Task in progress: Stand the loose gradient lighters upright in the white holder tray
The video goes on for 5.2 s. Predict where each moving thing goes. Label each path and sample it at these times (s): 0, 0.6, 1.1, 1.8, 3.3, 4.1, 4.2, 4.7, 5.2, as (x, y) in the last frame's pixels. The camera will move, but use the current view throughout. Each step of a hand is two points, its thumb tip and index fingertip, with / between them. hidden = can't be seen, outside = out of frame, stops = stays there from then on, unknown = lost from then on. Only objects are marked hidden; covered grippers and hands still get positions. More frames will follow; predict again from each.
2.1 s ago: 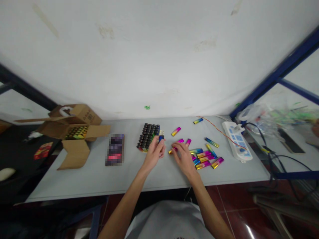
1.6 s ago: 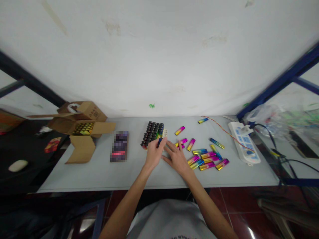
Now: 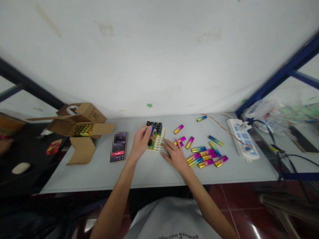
blue-gold gradient lighter: (152, 135) (158, 132) (159, 129) (160, 127) stops
blue-gold gradient lighter: (198, 149) (198, 149) (198, 149) (198, 149) (200, 146) (161, 140) (160, 141) (159, 140) (157, 137)
left hand: (154, 127)/(154, 132) (159, 135)/(161, 133) (160, 135)/(162, 134) (159, 133)/(163, 129) (201, 149)/(201, 148) (165, 136)/(167, 142) (161, 133)/(165, 144) (161, 133)/(161, 144) unknown
right hand: (162, 153)/(160, 144) (162, 152)/(160, 144) (163, 152)/(160, 144) (161, 152)/(161, 143) (219, 161)/(217, 157) (180, 146)/(180, 144) (176, 144)/(176, 145) (164, 147)/(163, 147) (160, 151)/(159, 145)

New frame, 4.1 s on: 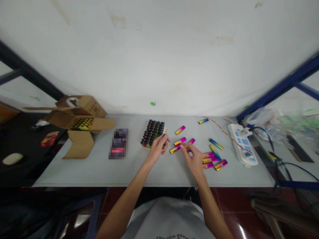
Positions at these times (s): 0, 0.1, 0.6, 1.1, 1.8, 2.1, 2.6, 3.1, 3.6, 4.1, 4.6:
blue-gold gradient lighter: (164, 139) (163, 141) (162, 139) (161, 137) (158, 133) (161, 130) (160, 132) (161, 132) (163, 129) stops
blue-gold gradient lighter: (196, 164) (196, 164) (196, 164) (196, 164) (196, 164) (196, 164) (196, 164) (196, 164) (196, 164) (196, 164) (186, 154)
right hand: (182, 147)/(181, 145) (178, 145)/(177, 146) (166, 147)/(164, 147) (161, 151)/(160, 145) (162, 149)/(160, 145) (161, 150)/(160, 145) (161, 151)/(161, 146) (160, 151)/(161, 145) (174, 149)/(173, 143) (197, 165)/(196, 159) (189, 156)/(185, 151)

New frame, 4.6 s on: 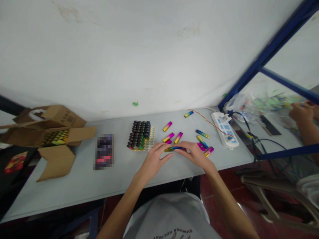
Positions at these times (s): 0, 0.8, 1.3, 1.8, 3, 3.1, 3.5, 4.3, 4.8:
blue-gold gradient lighter: (174, 149) (147, 144) (144, 145) hidden (143, 134) (144, 135) (144, 136) (146, 134) (146, 134)
left hand: (172, 155)/(172, 146) (153, 141)/(153, 148) (150, 142)/(150, 149) unknown
right hand: (176, 151)/(173, 147) (160, 143)/(158, 140) (153, 150)/(152, 149) stops

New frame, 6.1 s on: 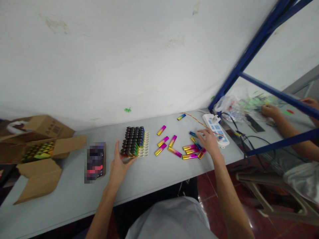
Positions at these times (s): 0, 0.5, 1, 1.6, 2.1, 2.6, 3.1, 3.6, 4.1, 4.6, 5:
blue-gold gradient lighter: (195, 135) (195, 134) (167, 143) (135, 154) (137, 152) (136, 152) (135, 154) (132, 146) (138, 144) (139, 144) hidden
left hand: (137, 156)/(117, 141) (137, 155)/(123, 139) (129, 157)/(116, 147) (134, 148)/(139, 149) (135, 144)/(140, 157) (136, 147)/(138, 155) (135, 146)/(137, 156) (133, 141)/(136, 142) (141, 144)/(141, 142) (142, 146)/(142, 144) (141, 145)/(142, 139)
right hand: (197, 133)/(197, 132) (194, 134)/(194, 133) (168, 147)/(168, 142) (155, 151)/(155, 150) (151, 151)/(150, 152) (148, 154)/(146, 153) (147, 157)/(145, 151) (146, 157)/(145, 152) (147, 156)/(145, 152) (147, 156)/(145, 151) (163, 140)/(160, 136)

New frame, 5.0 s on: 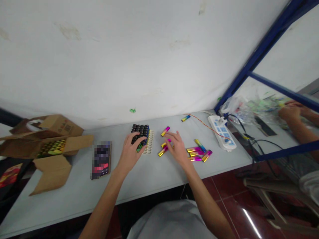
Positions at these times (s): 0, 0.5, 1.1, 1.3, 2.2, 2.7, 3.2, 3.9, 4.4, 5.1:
blue-gold gradient lighter: (186, 118) (186, 120) (158, 149) (153, 151) (142, 151) (142, 153) (141, 152) (133, 149) (141, 147) (143, 143)
left hand: (145, 145)/(146, 139) (149, 149)/(151, 145) (156, 155)/(154, 153) (154, 157)/(151, 155) (148, 147)/(145, 159) (148, 148)/(147, 158) (147, 147)/(146, 158) (134, 142)/(136, 146) (145, 150)/(146, 147) (147, 148)/(146, 147)
right hand: (167, 141)/(163, 137) (186, 121)/(183, 121) (158, 147)/(159, 147) (159, 146)/(159, 144) (155, 154)/(152, 154) (156, 153)/(154, 154) (154, 155)/(152, 154) (153, 156)/(150, 153) (156, 153)/(153, 153) (158, 151)/(155, 148)

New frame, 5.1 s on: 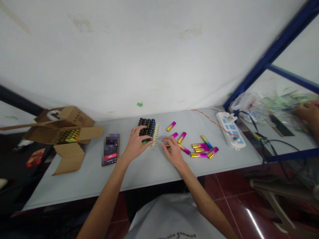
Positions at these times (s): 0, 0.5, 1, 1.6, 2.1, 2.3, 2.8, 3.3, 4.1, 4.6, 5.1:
blue-gold gradient lighter: (206, 142) (206, 142) (206, 142) (207, 141) (166, 143) (159, 146) (146, 145) (153, 148) (124, 146) (148, 154) (149, 148)
left hand: (153, 141)/(152, 140) (151, 140)/(150, 129) (150, 141)/(146, 129) (151, 142)/(145, 128) (163, 144)/(164, 144) (156, 143)/(159, 145) (145, 137)/(152, 142) (151, 143)/(152, 145) (125, 144)/(127, 146) (145, 151)/(145, 153) (150, 154)/(150, 147)
right hand: (163, 145)/(161, 142) (181, 139)/(178, 140) (220, 141)/(213, 145) (208, 140)/(210, 141) (171, 144)/(171, 143) (163, 145)/(163, 145) (172, 140)/(170, 140) (165, 145)/(163, 146) (164, 148)/(162, 149) stops

